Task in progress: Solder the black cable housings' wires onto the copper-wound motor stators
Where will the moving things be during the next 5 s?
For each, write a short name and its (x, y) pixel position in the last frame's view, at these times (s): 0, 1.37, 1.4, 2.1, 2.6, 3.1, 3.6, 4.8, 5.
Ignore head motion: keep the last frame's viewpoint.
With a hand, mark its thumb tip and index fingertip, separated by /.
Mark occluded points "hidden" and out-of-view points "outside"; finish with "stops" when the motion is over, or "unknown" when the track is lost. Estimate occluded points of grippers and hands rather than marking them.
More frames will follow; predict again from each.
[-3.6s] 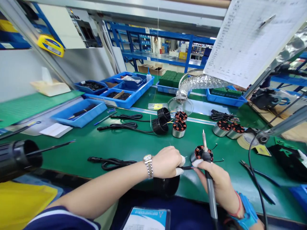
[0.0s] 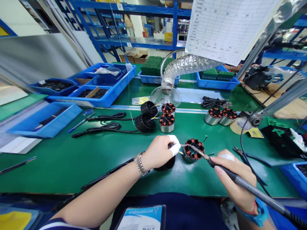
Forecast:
soldering iron: (235, 178) (231, 175) (231, 175) (229, 175) (228, 174) (230, 172) (228, 171) (239, 172) (229, 172)
right hand: (217, 169)/(212, 161) (212, 167)/(207, 159) (212, 167)/(206, 159) (212, 166)/(205, 159) (211, 165)/(204, 159) (212, 164)/(205, 157) (212, 163)/(205, 156) (220, 160)/(221, 156) (210, 160)/(211, 156)

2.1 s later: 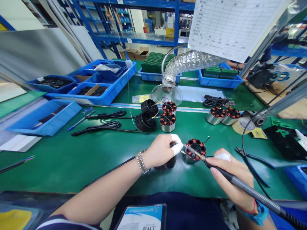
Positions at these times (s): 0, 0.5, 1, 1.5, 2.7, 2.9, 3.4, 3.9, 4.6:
soldering iron: (233, 180) (233, 178) (235, 176) (233, 175) (244, 176) (233, 176) (203, 169) (212, 180) (214, 179)
black housing with cable: (165, 160) (165, 160) (165, 159) (165, 159) (166, 159) (166, 159) (166, 172) (169, 184) (168, 180)
thin solder wire: (132, 118) (132, 118) (132, 118) (132, 118) (132, 118) (132, 118) (132, 118) (132, 118) (117, 126)
left hand: (181, 146)/(179, 151) (181, 145)/(179, 150) (181, 145)/(179, 149) (181, 144)/(179, 149) (181, 143)/(180, 149) (181, 143)/(179, 148) (188, 151)/(184, 158) (178, 165)/(174, 167) (167, 158)/(170, 150)
right hand: (215, 169)/(208, 163) (214, 168)/(207, 162) (215, 168)/(208, 160) (215, 166)/(208, 159) (223, 163)/(225, 159) (213, 162)/(215, 159) (193, 161)/(187, 155) (200, 172)/(200, 164) (199, 171)/(200, 162)

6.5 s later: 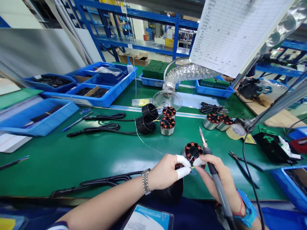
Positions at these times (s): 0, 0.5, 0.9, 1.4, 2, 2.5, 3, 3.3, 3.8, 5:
soldering iron: (215, 175) (216, 177) (213, 174) (225, 165) (213, 167) (224, 174) (265, 203) (264, 201) (259, 199) (256, 194)
black housing with cable: (171, 188) (172, 187) (173, 185) (175, 172) (175, 179) (179, 186) (178, 186) (178, 185) stops
copper-wound motor stator: (192, 153) (192, 153) (192, 153) (196, 153) (190, 163) (193, 163) stops
thin solder wire: (137, 131) (138, 131) (138, 130) (140, 123) (142, 122) (145, 127) (148, 130) stops
left hand: (191, 171)/(191, 175) (191, 171)/(190, 175) (190, 166)/(189, 171) (196, 155)/(190, 160) (190, 159)/(186, 165) (197, 164)/(193, 169) stops
right hand: (200, 168)/(201, 160) (200, 172)/(201, 162) (199, 168)/(202, 159) (209, 157)/(213, 150) (202, 163)/(201, 154) (207, 169)/(211, 157) (244, 192)/(242, 179) (241, 191)/(238, 183) (238, 189)/(234, 181) (235, 187)/(231, 178)

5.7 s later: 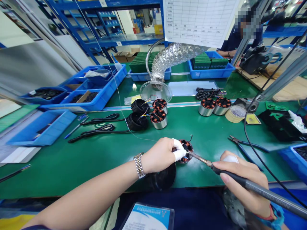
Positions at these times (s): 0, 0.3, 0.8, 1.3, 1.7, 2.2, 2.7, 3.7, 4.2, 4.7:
soldering iron: (243, 182) (248, 183) (243, 181) (249, 183) (252, 179) (239, 167) (210, 149) (206, 161) (199, 163) (198, 164)
black housing with cable: (161, 175) (161, 174) (161, 175) (161, 175) (162, 175) (162, 175) (161, 176) (151, 185) (150, 189) (148, 186)
copper-wound motor stator: (185, 152) (185, 152) (185, 152) (185, 152) (185, 152) (185, 152) (183, 154) (177, 161) stops
thin solder wire: (129, 127) (129, 126) (129, 126) (129, 126) (129, 126) (129, 125) (123, 125) (114, 126) (112, 127) (109, 127)
left hand: (185, 153)/(179, 160) (185, 152)/(179, 160) (185, 152)/(178, 159) (185, 152)/(178, 159) (186, 152)/(179, 159) (186, 151)/(181, 158) (179, 152)/(183, 147) (150, 147)/(160, 137) (166, 165)/(170, 164) (166, 165)/(169, 165)
right hand: (224, 175)/(214, 167) (226, 175)/(217, 167) (223, 175)/(214, 166) (229, 177)/(220, 166) (228, 171)/(225, 159) (215, 152)/(215, 145) (193, 140)/(193, 130) (185, 157)/(186, 145) (183, 160)/(178, 146) (182, 161)/(177, 146)

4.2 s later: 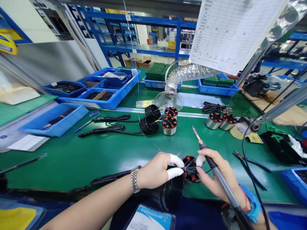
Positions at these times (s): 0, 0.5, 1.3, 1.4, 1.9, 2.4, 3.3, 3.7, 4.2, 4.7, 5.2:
soldering iron: (217, 172) (215, 173) (220, 177) (220, 178) (222, 177) (221, 176) (234, 182) (225, 174) (249, 192) (218, 180) (241, 189)
black housing with cable: (169, 192) (167, 190) (169, 192) (169, 188) (168, 188) (169, 190) (168, 177) (169, 178) (173, 178) stops
copper-wound motor stator: (191, 169) (191, 170) (193, 171) (192, 170) (192, 171) (193, 173) (194, 171) (194, 174) (197, 173) stops
thin solder wire: (141, 129) (140, 129) (141, 129) (140, 128) (140, 128) (145, 129) (147, 126) (152, 128) (157, 129) (159, 132) (155, 133)
left hand: (183, 171)/(184, 171) (183, 171)/(184, 172) (183, 170)/(188, 170) (175, 162)/(185, 159) (177, 156)/(186, 150) (195, 169)/(192, 170) (192, 161)/(186, 166) (201, 166)/(196, 171) (202, 166)/(196, 172) (197, 167)/(192, 174) (201, 165)/(197, 172)
right hand: (200, 169)/(198, 154) (198, 169)/(196, 154) (203, 169)/(200, 157) (203, 168)/(202, 156) (201, 168)/(205, 154) (198, 169)/(204, 153) (215, 171)/(220, 159) (204, 167)/(206, 155) (227, 179)/(229, 168) (205, 171)/(204, 159) (219, 176)/(222, 163)

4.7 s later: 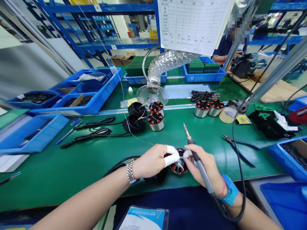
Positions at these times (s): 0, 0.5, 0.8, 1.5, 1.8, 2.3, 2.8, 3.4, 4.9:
soldering iron: (201, 167) (223, 172) (228, 176) (246, 189) (245, 188) (242, 183) (241, 179) (240, 179) (268, 160)
left hand: (180, 158)/(175, 165) (184, 155)/(181, 162) (185, 156)/(182, 163) (184, 155)/(182, 162) (184, 156)/(180, 163) (185, 155)/(182, 162) stops
right hand: (189, 160)/(186, 149) (203, 163)/(205, 149) unknown

